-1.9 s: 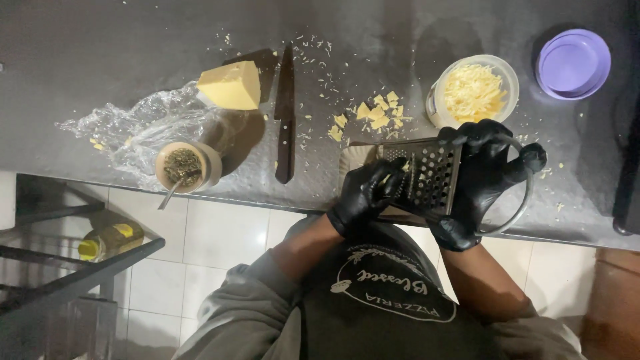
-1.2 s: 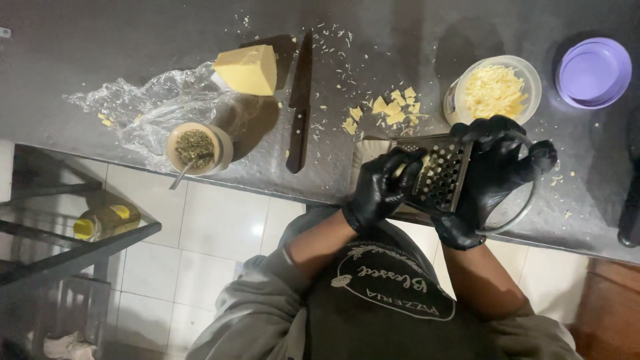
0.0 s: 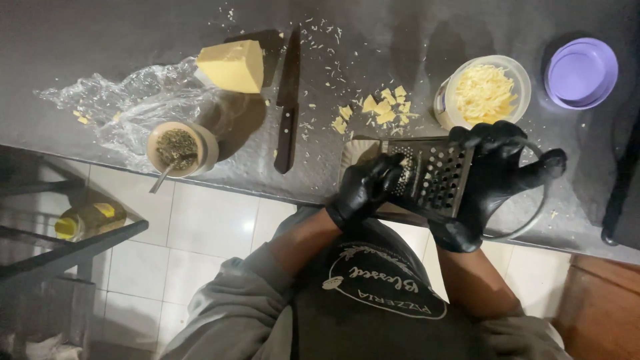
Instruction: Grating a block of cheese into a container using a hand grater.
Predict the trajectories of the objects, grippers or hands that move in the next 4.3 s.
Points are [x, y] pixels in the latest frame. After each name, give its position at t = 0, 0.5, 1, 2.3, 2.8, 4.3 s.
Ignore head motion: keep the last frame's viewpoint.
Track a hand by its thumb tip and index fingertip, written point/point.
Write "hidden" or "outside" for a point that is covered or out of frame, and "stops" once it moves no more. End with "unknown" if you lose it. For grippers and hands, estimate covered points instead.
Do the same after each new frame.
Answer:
small wedge of cheese: [403, 163] [408, 157] [406, 171] [389, 158] [412, 164] [399, 170]
left hand: [394, 176]/[402, 161] [394, 165]/[408, 150] [393, 182]/[403, 163] [378, 176]/[393, 164] [394, 174]/[408, 160] [391, 177]/[395, 168]
right hand: [461, 241]/[552, 165] [470, 191]/[553, 150] [462, 233]/[578, 167] [474, 225]/[565, 165] [566, 173]/[541, 144] [530, 140]/[490, 140]

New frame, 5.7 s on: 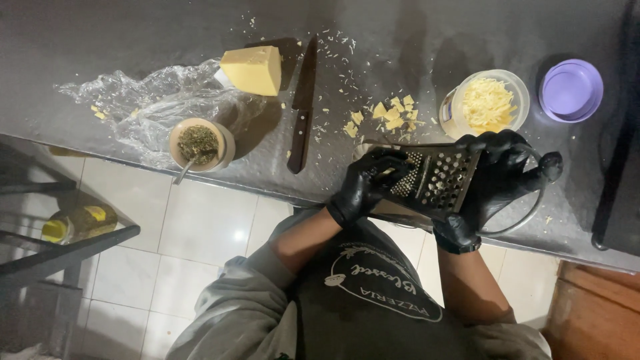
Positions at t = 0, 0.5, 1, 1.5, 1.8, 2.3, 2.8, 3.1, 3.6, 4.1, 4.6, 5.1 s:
small wedge of cheese: [390, 171] [406, 173] [398, 180] [410, 170] [412, 171] [386, 157] [362, 151] stops
left hand: [398, 175]/[407, 160] [391, 176]/[397, 174] [388, 187]/[403, 173] [404, 175]/[412, 163] [407, 176]/[412, 161] [383, 155]/[386, 148] [408, 175]/[416, 168] [395, 182]/[416, 173] [402, 171]/[412, 163] [399, 184]/[417, 168] [383, 186]/[403, 182] [402, 181]/[412, 172]
right hand: [493, 166]/[546, 154] [509, 190]/[545, 160] [540, 195]/[533, 160] [540, 173]/[506, 157] [551, 174]/[513, 161] [535, 175]/[539, 155] [527, 180]/[515, 152] [480, 190]/[560, 167] [548, 186]/[535, 155] [555, 197]/[531, 172] [493, 172]/[563, 168] [461, 210]/[561, 180]

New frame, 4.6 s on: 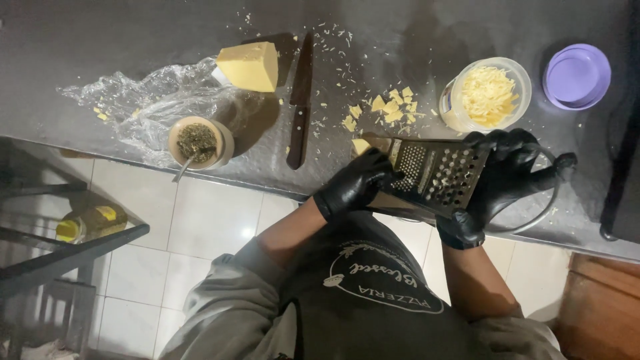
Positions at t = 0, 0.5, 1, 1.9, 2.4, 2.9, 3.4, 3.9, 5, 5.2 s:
left hand: [382, 182]/[402, 177] [401, 176]/[411, 166] [389, 182]/[409, 172] [394, 177]/[409, 165] [383, 186]/[389, 184] [399, 174]/[404, 165] [400, 177]/[413, 171] [389, 181]/[399, 177] [398, 176]/[413, 161] [392, 179]/[408, 165]
right hand: [491, 164]/[562, 158] [458, 203]/[559, 170] [538, 188]/[565, 150] [514, 191]/[561, 159] [565, 168]/[518, 158] [456, 198]/[543, 158] [485, 199]/[555, 156] [473, 216]/[566, 152] [454, 186]/[549, 148] [454, 185]/[554, 150]

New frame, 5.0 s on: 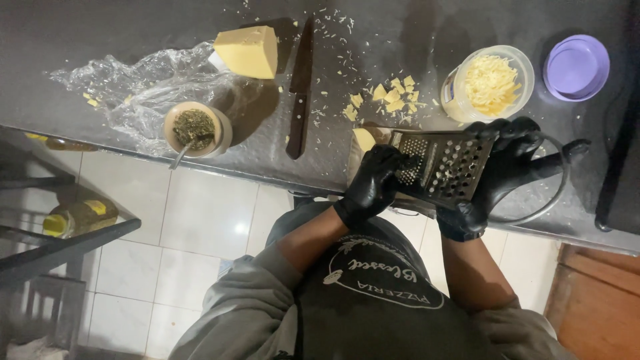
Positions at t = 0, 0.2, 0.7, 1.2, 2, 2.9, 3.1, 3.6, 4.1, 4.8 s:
metal box grater: [442, 166] [442, 168] [429, 166] [440, 169] [493, 162] [426, 165] [426, 164] [444, 181] [461, 185] [452, 174]
small wedge of cheese: [363, 139] [363, 139] [363, 139] [363, 139] [363, 139] [379, 136] [391, 145] [378, 146] [375, 164] [389, 127]
rectangular paper tray: [389, 166] [389, 166] [389, 166] [389, 166] [396, 165] [394, 169] [395, 169] [382, 193] [382, 188] [406, 172]
left hand: [398, 172]/[413, 157] [391, 175]/[408, 161] [381, 177]/[387, 167] [375, 165]/[380, 160] [393, 176]/[387, 174] [383, 147]/[378, 128] [389, 156]/[386, 130] [376, 151]/[376, 132] [373, 171]/[375, 153] [385, 136]/[382, 112]
right hand: [455, 182]/[549, 143] [455, 180]/[554, 145] [510, 143]/[539, 125] [477, 161]/[578, 139] [488, 179]/[602, 145] [540, 167]/[537, 140] [520, 160]/[554, 138] [556, 215]/[550, 179] [592, 226]/[568, 182] [586, 188]/[541, 165]

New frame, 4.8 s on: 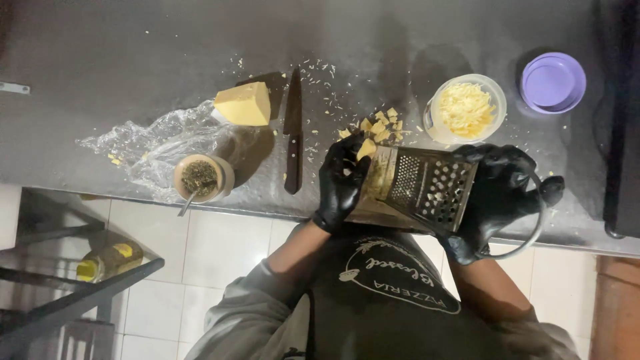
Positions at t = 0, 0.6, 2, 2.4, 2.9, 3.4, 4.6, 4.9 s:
metal box grater: [428, 187] [395, 174] [412, 169] [401, 164] [396, 167] [398, 168] [399, 172] [398, 176]
small wedge of cheese: [366, 150] [371, 169] [379, 164] [366, 172] [374, 158] [370, 176] [370, 188] [377, 162]
rectangular paper tray: [384, 190] [358, 185] stops
left hand: [365, 158]/[359, 137] [368, 178]/[369, 160] [374, 175]/[381, 153] [359, 176]/[363, 148] [377, 170]/[379, 149] [357, 169]/[366, 153] [369, 194]/[377, 183] [381, 171]/[382, 156]
right hand: [551, 188]/[505, 171] [457, 181]/[499, 147] [458, 159]/[499, 132] [429, 155]/[497, 124] [407, 157]/[499, 130] [436, 160]/[503, 132] [504, 149]/[463, 119] [492, 144]/[450, 125]

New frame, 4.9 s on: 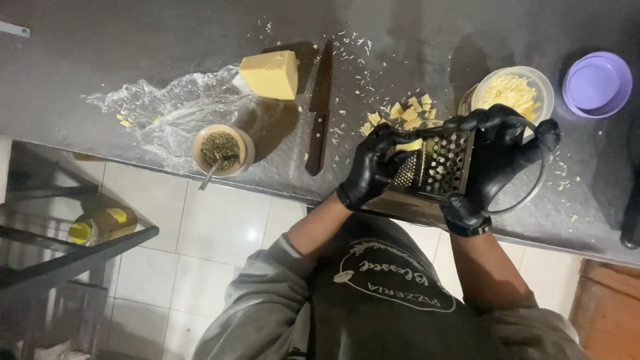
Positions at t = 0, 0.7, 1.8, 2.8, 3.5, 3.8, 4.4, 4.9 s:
metal box grater: [432, 164] [430, 161] [424, 151] [428, 160] [426, 156] [434, 154] [435, 162] [432, 163]
small wedge of cheese: [409, 146] [395, 173] [389, 163] [412, 178] [447, 165] [443, 176] [404, 171] [419, 159]
left hand: [410, 156]/[415, 140] [395, 183]/[400, 162] [372, 149]/[382, 147] [385, 187]/[416, 167] [430, 174]/[452, 150] [414, 182]/[446, 161] [396, 171]/[409, 164] [405, 163]/[413, 148]
right hand: [548, 141]/[501, 114] [481, 130]/[569, 120] [505, 128]/[555, 109] [543, 130]/[516, 101] [526, 119]/[490, 99] [547, 130]/[514, 96] [514, 134]/[555, 119] [529, 146]/[540, 124]

